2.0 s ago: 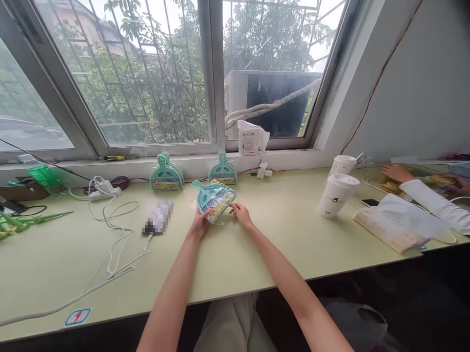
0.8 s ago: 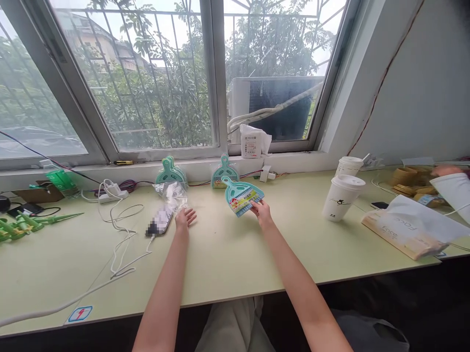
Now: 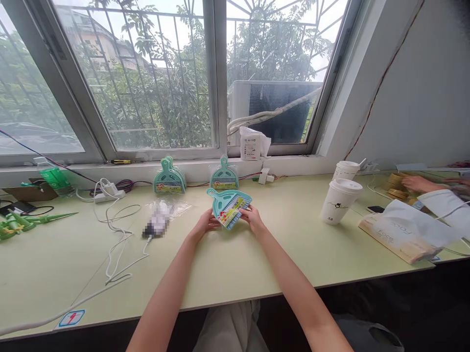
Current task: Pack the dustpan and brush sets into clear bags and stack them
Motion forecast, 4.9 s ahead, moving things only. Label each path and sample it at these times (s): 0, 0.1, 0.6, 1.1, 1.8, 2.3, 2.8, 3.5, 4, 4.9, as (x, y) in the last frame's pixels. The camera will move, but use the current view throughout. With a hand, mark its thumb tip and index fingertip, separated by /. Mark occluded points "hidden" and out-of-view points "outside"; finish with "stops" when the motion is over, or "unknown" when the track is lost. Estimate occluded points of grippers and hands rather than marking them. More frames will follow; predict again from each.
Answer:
mint green dustpan: (228, 205) (224, 207) (221, 208) (214, 210) (230, 216) (229, 212) (220, 216) (220, 217) (220, 217) (227, 217)
mint hand brush with blue bristles: (227, 204) (223, 206) (220, 209) (213, 210) (230, 214) (239, 215) (267, 219) (266, 221) (267, 219) (264, 218)
colorful paper label card: (233, 211) (229, 215) (230, 229) (292, 201) stops
left hand: (213, 208)/(216, 209) (218, 211)/(217, 209) (209, 208)/(210, 209) (200, 208)/(202, 206) (219, 207)/(223, 204) (222, 208)/(223, 203) (203, 211)/(205, 214) (201, 210)/(201, 216) (193, 209)/(195, 213) (212, 216)/(211, 222)
right hand: (239, 209)/(241, 204) (235, 212)/(235, 208) (233, 222)/(235, 224) (259, 207)/(255, 207) (241, 203)/(239, 207) (243, 200)/(239, 204) (264, 208)/(266, 208) (259, 215)/(263, 207) (276, 202)/(273, 198) (259, 211)/(260, 210)

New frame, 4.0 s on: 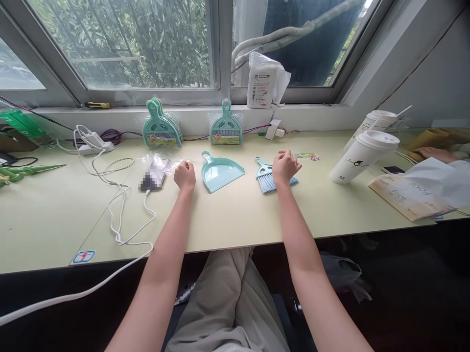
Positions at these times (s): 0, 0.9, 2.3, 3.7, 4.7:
mint green dustpan: (220, 172) (227, 173) (238, 177) (217, 164) (217, 164)
mint hand brush with blue bristles: (270, 176) (268, 175) (240, 177) (217, 163) (217, 163)
colorful paper label card: (307, 156) (307, 156) (307, 156) (257, 170) (279, 202)
left hand: (189, 164)/(192, 169) (211, 172)/(210, 179) (223, 178)/(230, 179) (206, 160)/(208, 161) (209, 162)/(209, 162)
right hand: (283, 158)/(280, 154) (263, 168)/(264, 167) (233, 177)/(234, 175) (268, 172)/(261, 176) (275, 197)/(266, 184)

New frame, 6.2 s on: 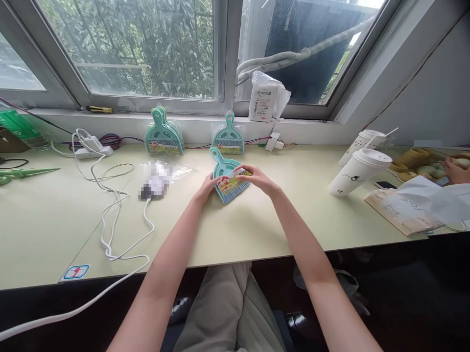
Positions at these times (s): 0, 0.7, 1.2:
right hand: (236, 178)/(233, 173) (239, 177)/(239, 168) (242, 174)/(248, 164)

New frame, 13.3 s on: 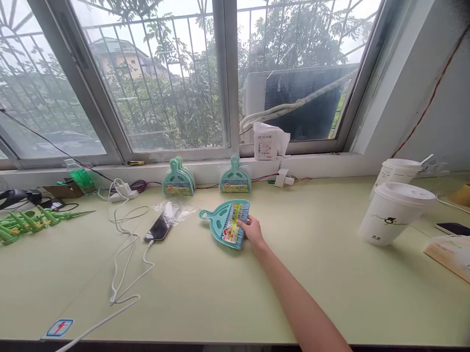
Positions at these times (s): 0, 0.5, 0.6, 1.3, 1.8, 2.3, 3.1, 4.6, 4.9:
colorful paper label card: (234, 223) (232, 224) (233, 223) (236, 222) (239, 220) stops
clear plastic bag: (173, 213) (173, 213) (173, 213) (173, 213) (173, 213) (178, 220) (190, 218) (192, 214) (197, 211)
right hand: (235, 221)/(237, 218) (235, 221)/(236, 217) (235, 221)/(236, 217) (236, 222)/(239, 218) (241, 219)/(244, 215) stops

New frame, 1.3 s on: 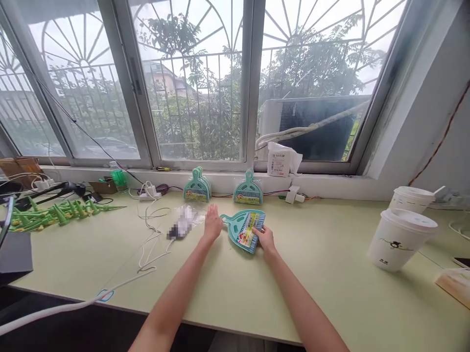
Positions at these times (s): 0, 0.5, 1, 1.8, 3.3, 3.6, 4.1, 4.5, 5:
mint green dustpan: (245, 229) (248, 227) (246, 227) (251, 226) (250, 229) (249, 228) (248, 223) stops
mint hand brush with blue bristles: (243, 228) (246, 226) (245, 226) (249, 225) (248, 228) (248, 227) (247, 222) stops
clear plastic bag: (192, 216) (192, 216) (198, 222) (208, 221) (211, 218) (216, 216) (220, 209) (233, 203) (237, 212)
left hand: (220, 219)/(219, 208) (213, 222)/(214, 215) (217, 226)/(219, 221) (218, 227)/(224, 228) (220, 225)/(227, 210) (225, 225)/(233, 212) (217, 213)/(202, 206) (230, 214)/(228, 209) (240, 223)/(243, 221)

